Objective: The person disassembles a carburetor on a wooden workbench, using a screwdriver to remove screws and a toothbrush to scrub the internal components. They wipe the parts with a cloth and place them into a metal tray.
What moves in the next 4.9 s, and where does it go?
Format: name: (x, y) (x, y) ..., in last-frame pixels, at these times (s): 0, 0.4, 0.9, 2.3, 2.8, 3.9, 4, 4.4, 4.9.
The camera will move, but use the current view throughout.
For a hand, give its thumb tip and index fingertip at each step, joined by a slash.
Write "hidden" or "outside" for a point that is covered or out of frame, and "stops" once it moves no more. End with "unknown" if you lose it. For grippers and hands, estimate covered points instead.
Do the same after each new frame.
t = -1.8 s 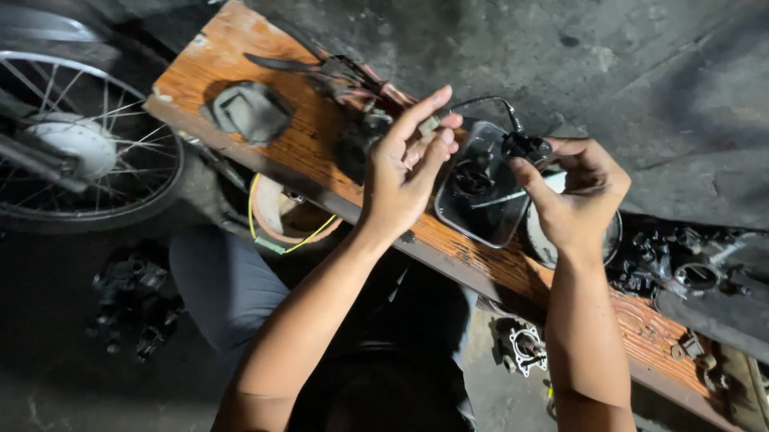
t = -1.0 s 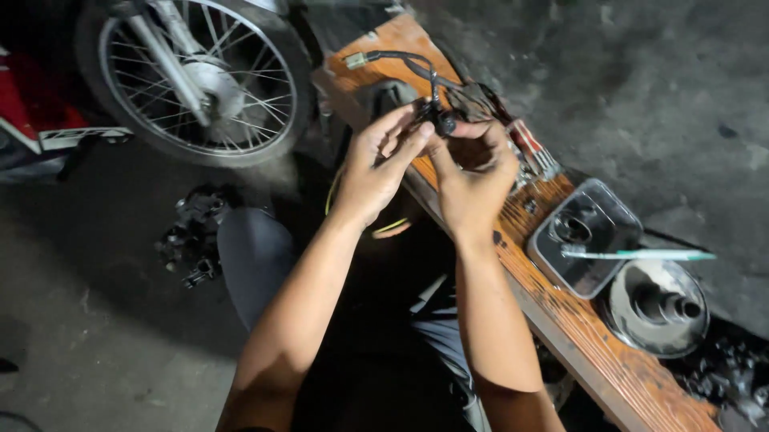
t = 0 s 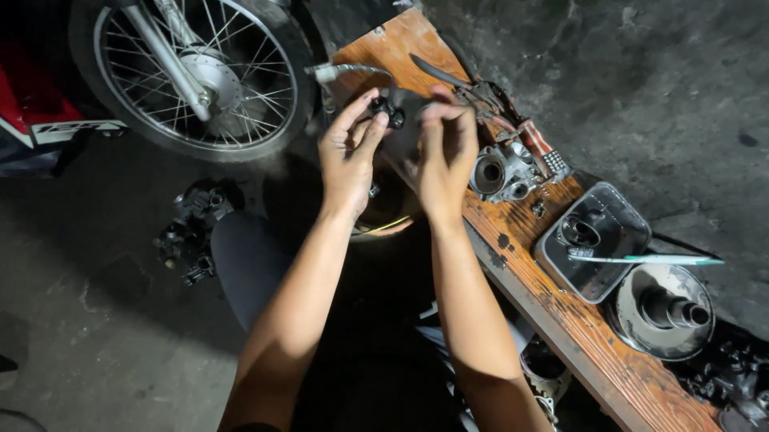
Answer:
small black carburetor part with wire and plug: (386, 112) (425, 119) (462, 135) (498, 156) (492, 173) (490, 161) (489, 164) (468, 157) (467, 126)
grey cloth rag: (415, 130) (438, 142) (474, 147) (492, 167) (478, 203) (473, 188) (480, 191) (465, 177) (475, 138)
left hand: (385, 118)/(374, 94) (425, 138)/(419, 109) (461, 150)/(469, 122) (497, 177)/(494, 123) (491, 186)/(503, 151) (488, 182)/(481, 150) (489, 184)/(483, 150) (474, 171)/(466, 143) (466, 144)/(462, 119)
right hand: (432, 110)/(429, 115) (444, 132)/(444, 126) (475, 149)/(487, 141) (507, 165)/(519, 153) (515, 162)/(517, 158) (507, 168)/(515, 162) (510, 163)/(514, 156) (491, 167)/(498, 159) (481, 157)/(486, 149)

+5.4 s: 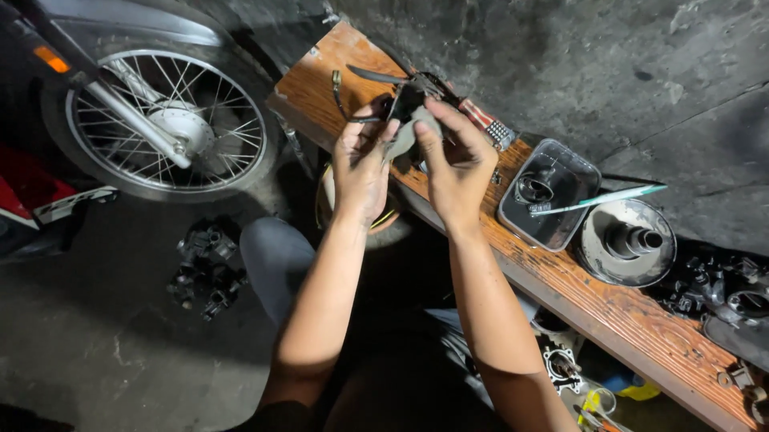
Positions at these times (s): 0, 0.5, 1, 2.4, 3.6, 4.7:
small black carburetor part with wire and plug: (384, 110) (398, 120) (426, 121) (454, 120) (467, 127) (481, 161)
grey cloth rag: (411, 125) (422, 148) (454, 132) (484, 117) (521, 115) (508, 141)
left hand: (398, 123)/(385, 100) (386, 129)/(374, 98) (429, 140)/(396, 95) (465, 149)/(438, 88) (472, 146)/(447, 85) (482, 182)/(479, 151)
right hand: (416, 126)/(426, 107) (417, 147)/(427, 130) (458, 152)/(451, 141) (486, 131)/(482, 129) (502, 109)/(516, 101) (497, 114)/(521, 108)

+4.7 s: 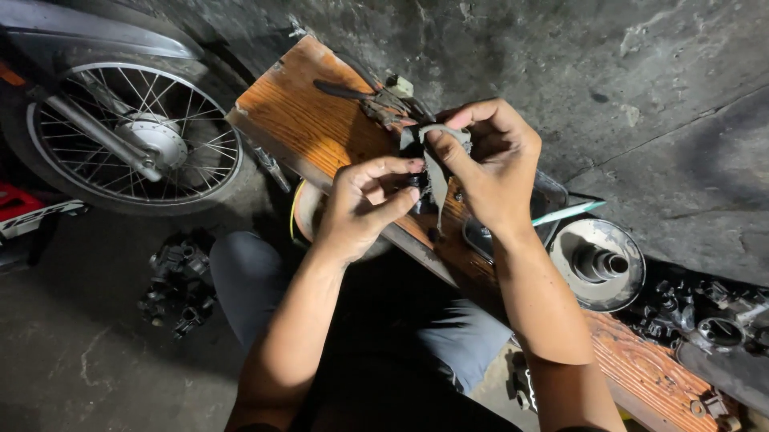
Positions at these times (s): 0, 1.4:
small black carburetor part with wire and plug: (417, 178) (431, 214)
grey cloth rag: (440, 158) (463, 151)
left hand: (420, 198)/(419, 168) (420, 234)/(436, 209)
right hand: (428, 133)/(450, 127) (484, 108)/(512, 109)

